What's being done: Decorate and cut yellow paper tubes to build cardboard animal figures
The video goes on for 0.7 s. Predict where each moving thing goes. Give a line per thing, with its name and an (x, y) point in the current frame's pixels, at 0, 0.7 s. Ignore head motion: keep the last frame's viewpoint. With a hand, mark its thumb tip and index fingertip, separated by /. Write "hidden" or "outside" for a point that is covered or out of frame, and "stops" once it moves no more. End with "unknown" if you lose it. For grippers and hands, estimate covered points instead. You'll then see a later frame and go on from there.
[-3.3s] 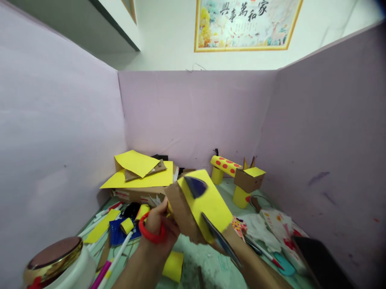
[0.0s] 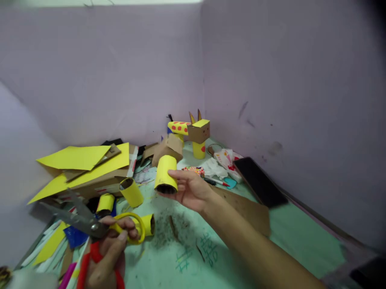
red and yellow handled scissors: (96, 230) (120, 205)
cardboard animal head on yellow heart tube: (169, 158) (160, 177)
left hand: (132, 227)/(115, 222) (148, 200)/(131, 194)
right hand: (166, 174)/(163, 176) (157, 186)/(150, 196)

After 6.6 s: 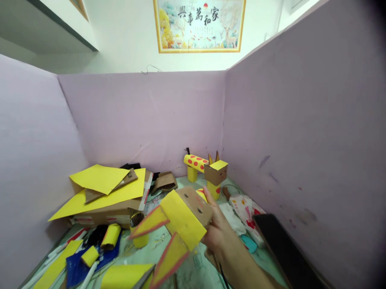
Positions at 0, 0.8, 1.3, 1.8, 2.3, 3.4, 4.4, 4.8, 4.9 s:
cardboard animal head on yellow heart tube: (190, 215) (172, 198) (167, 193) (178, 222) (187, 226) (182, 218) (190, 224) stops
right hand: (200, 184)/(191, 194) (193, 193)/(192, 197) (190, 217)/(195, 202) (178, 242)/(178, 228) (182, 256)/(185, 238) outside outside outside outside

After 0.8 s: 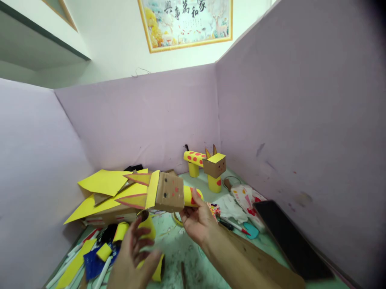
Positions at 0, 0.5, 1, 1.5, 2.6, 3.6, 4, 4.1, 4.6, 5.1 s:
cardboard animal head on yellow heart tube: (171, 193) (165, 190) (178, 215) (188, 218) (183, 211) (190, 216) (188, 216) (189, 216) (193, 217) (190, 217)
left hand: (159, 232)/(144, 213) (163, 190)/(149, 182) (169, 218)/(151, 200) (140, 236)/(135, 227) (175, 252)/(162, 231) (192, 230)/(181, 222) (189, 229)/(178, 211) (191, 230)/(178, 209) (169, 250)/(147, 220) (151, 261)/(142, 242)
right hand: (191, 188)/(190, 191) (190, 210)/(194, 196) (182, 234)/(181, 221) (187, 246)/(189, 230) outside outside outside outside outside (178, 227)/(205, 195)

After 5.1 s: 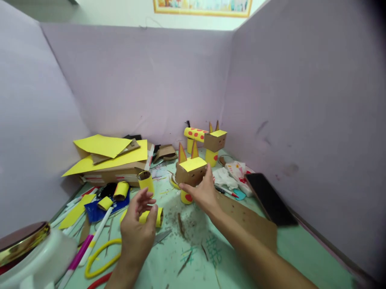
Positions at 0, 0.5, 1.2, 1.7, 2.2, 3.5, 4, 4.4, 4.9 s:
cardboard animal head on yellow heart tube: (191, 175) (192, 175) (191, 177) (175, 153) (173, 157) (179, 158) (175, 154) (172, 160) (168, 167)
short yellow paper tube: (146, 183) (146, 183) (146, 183) (146, 183) (146, 183) (165, 172) (161, 175) (160, 178) (158, 190)
long yellow paper tube: (145, 217) (146, 221) (136, 227) (137, 226) (137, 229) hidden (140, 222) stops
left hand: (156, 203)/(147, 190) (127, 231)/(143, 206) (115, 239)/(139, 215) (120, 241)/(139, 211) (125, 238)/(143, 214) (167, 167)/(168, 168) (165, 169)/(164, 166) (164, 172)/(164, 171) (165, 186)/(163, 185)
right hand: (180, 183)/(205, 161) (195, 188)/(195, 170) (194, 190)/(196, 170) (178, 150)/(179, 151) unknown

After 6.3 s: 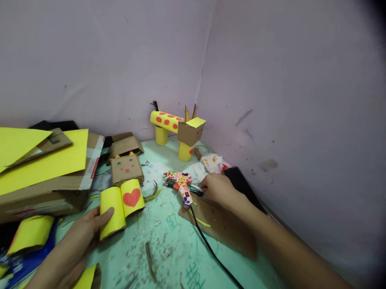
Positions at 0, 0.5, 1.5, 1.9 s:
white marker with red tip: (207, 193) (210, 193) (151, 184) (145, 192)
right hand: (204, 193)/(204, 193) (229, 196)/(224, 197) (141, 185)/(138, 185) (136, 194)/(134, 197)

